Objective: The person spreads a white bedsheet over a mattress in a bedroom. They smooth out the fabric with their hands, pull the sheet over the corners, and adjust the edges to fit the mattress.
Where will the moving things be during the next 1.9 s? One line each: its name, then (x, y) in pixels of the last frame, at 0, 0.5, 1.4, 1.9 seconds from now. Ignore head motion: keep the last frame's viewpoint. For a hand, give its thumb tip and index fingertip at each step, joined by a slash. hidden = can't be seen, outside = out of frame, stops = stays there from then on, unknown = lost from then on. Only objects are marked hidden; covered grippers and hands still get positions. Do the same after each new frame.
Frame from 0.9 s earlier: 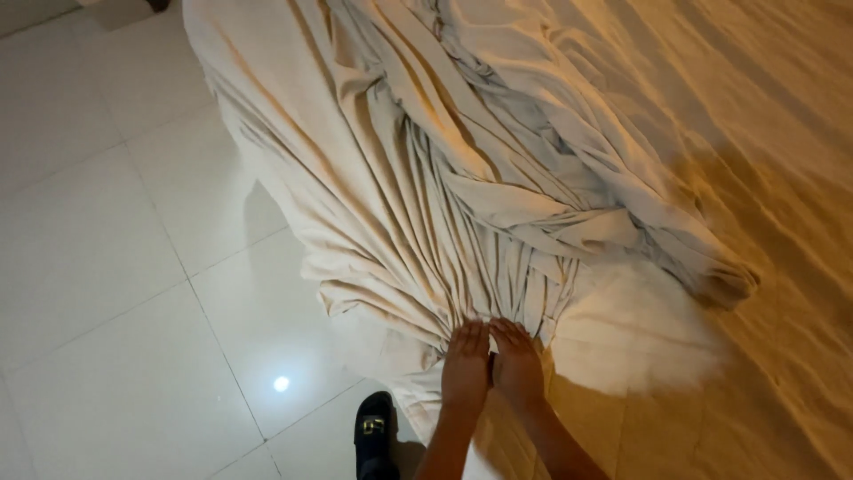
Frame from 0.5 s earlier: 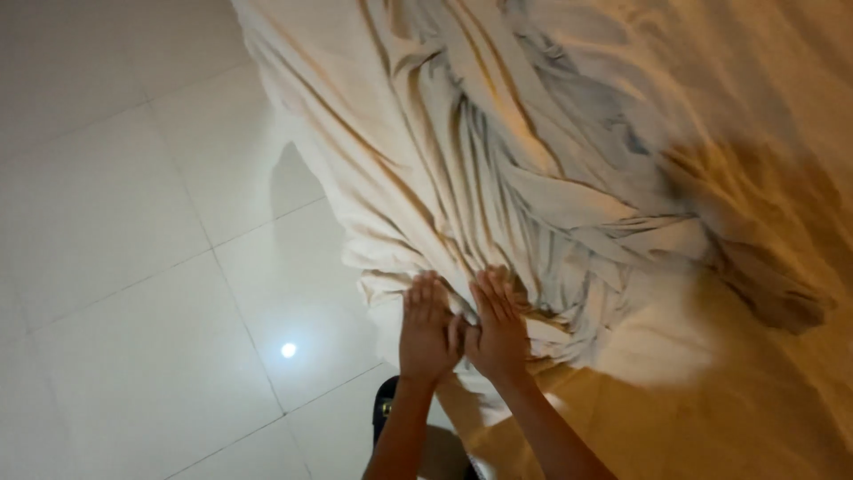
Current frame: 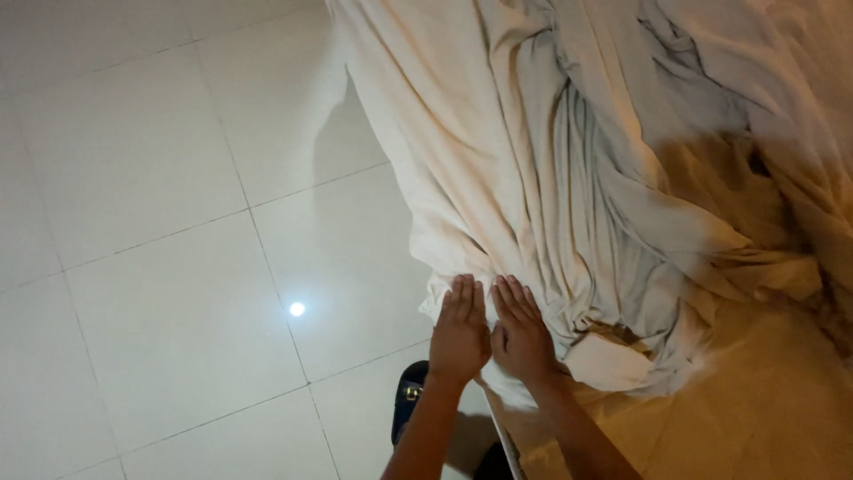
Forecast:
white bedsheet: (566, 180) (571, 203) (585, 250) (597, 248)
left hand: (494, 325)/(476, 284) (493, 369)/(482, 336) outside/(528, 446) (543, 444)/(512, 405)
right hand: (501, 323)/(495, 284) (512, 366)/(503, 333) (559, 479)/(552, 442) (559, 442)/(549, 399)

